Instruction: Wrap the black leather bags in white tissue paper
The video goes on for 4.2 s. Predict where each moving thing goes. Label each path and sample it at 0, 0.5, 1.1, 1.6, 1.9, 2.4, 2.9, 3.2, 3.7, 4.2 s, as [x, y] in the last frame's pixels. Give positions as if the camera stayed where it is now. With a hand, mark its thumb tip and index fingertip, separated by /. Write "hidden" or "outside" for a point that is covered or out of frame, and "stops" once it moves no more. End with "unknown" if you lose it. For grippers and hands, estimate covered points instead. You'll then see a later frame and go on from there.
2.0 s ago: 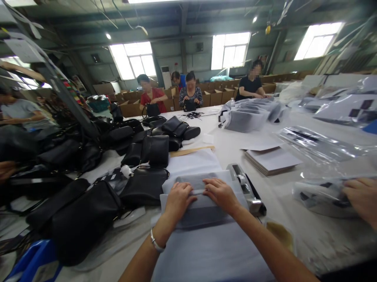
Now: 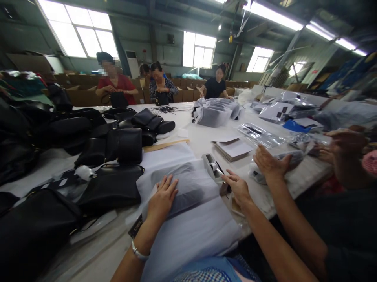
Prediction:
piece of clear tape: hidden [226, 188] [215, 178] [184, 171] [185, 167] stops
piece of clear tape: hidden hidden hidden hidden hidden hidden hidden [226, 187] [228, 185] [217, 182]
left hand: [176, 190]/[177, 180] [176, 189]/[178, 180] [176, 190]/[177, 180] [175, 189]/[178, 179] [175, 189]/[178, 180] [176, 189]/[177, 180] [176, 190]/[178, 181] [175, 189]/[178, 180] [176, 189]/[176, 178] [162, 184]/[166, 173]
right hand: [223, 175]/[222, 177] [228, 189]/[227, 192] [220, 182]/[214, 182] [186, 176]/[191, 173] [187, 172]/[193, 166] [224, 175]/[223, 177] [229, 179]/[228, 180] [229, 188]/[227, 191] [231, 185]/[228, 186] [226, 187]/[218, 185]

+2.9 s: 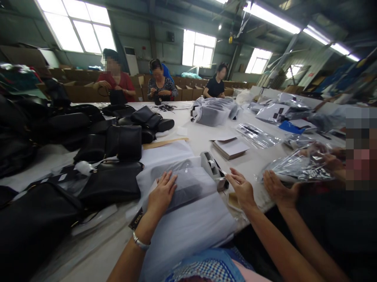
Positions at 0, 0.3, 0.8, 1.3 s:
piece of clear tape: hidden [224, 182] [225, 181] [215, 178]
left hand: [175, 185]/[177, 176] [175, 185]/[177, 176] [175, 184]/[176, 174] [162, 179]/[166, 169]
right hand: [227, 175]/[225, 176] [226, 184]/[224, 187] [228, 181]/[226, 182] [223, 183]/[216, 181]

